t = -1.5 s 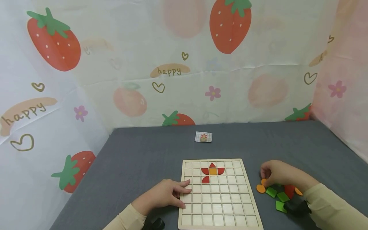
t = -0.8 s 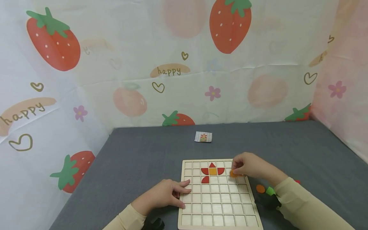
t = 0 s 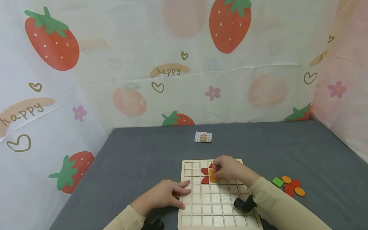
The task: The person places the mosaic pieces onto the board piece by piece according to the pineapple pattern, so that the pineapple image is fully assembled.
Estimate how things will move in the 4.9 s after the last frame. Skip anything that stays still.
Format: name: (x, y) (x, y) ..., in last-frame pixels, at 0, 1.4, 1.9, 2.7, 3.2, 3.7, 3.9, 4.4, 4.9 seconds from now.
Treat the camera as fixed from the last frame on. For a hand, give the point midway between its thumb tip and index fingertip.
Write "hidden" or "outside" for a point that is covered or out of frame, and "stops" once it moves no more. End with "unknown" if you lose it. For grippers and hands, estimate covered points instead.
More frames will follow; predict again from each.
red quarter-circle tile: (296, 183) (296, 183) (296, 183) (295, 184) (300, 186) (306, 192) (307, 192) (292, 177) (264, 175)
right hand: (210, 171) (226, 166) (254, 168) (286, 179) (291, 182) (296, 186) (296, 187) (280, 174) (253, 171)

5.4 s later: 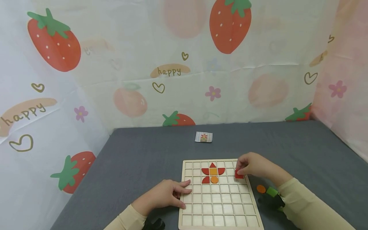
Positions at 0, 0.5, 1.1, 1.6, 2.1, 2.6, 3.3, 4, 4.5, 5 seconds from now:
red quarter-circle tile: (239, 175) (224, 177) (223, 180) stops
orange circle tile: (262, 189) (262, 189) (262, 189) (262, 189) (262, 189) (262, 189) (261, 189) (249, 179) (216, 182) (207, 188)
right hand: (231, 169) (219, 170) (218, 173) (220, 174) (228, 168) (246, 168) (253, 184) (242, 173) (213, 176) (204, 180)

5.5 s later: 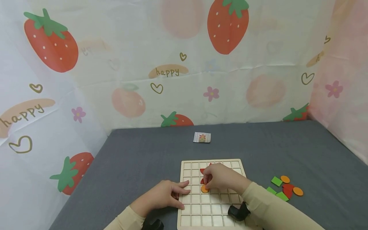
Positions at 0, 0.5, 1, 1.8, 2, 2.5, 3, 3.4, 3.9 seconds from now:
green square tile: hidden hidden hidden (275, 181) (275, 181) (275, 181) (267, 176) (246, 173) (221, 181)
right hand: (202, 181) (223, 169) (247, 164) (267, 176) (268, 177) (267, 178) (261, 171) (240, 168) (218, 173)

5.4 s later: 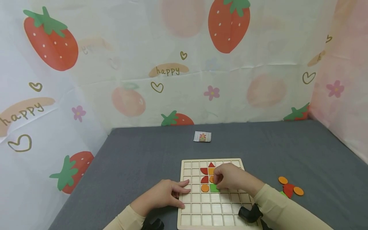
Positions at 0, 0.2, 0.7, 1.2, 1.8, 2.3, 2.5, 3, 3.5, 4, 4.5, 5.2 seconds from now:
orange circle tile: (283, 180) (283, 180) (283, 180) (283, 180) (282, 181) (280, 181) (274, 178) (255, 172) (231, 181) (223, 187) stops
right hand: (213, 181) (218, 176) (243, 166) (265, 170) (272, 176) (271, 177) (264, 173) (246, 167) (225, 174) (219, 179) stops

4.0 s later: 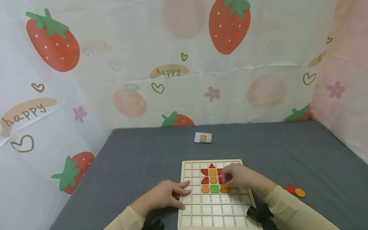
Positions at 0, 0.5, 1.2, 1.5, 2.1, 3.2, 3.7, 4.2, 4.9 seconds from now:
green square tile: (272, 193) (272, 193) (272, 193) (272, 193) (272, 193) (271, 193) (263, 191) (233, 190) (208, 196)
right hand: (220, 180) (219, 181) (219, 183) (220, 181) (242, 172) (262, 188) (254, 185) (226, 182) (204, 187)

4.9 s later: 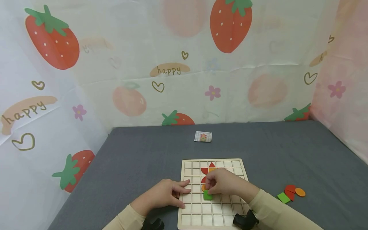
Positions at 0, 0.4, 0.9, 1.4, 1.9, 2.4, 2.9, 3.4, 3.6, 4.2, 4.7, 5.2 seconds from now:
orange circle tile: (300, 192) (300, 192) (300, 192) (300, 192) (300, 192) (300, 192) (300, 192) (300, 192) (300, 192) (280, 180) (249, 183) (226, 191)
right hand: (204, 186) (204, 188) (206, 189) (207, 186) (226, 175) (255, 174) (283, 180) (289, 186) (288, 186) (268, 174) (241, 178) (220, 183)

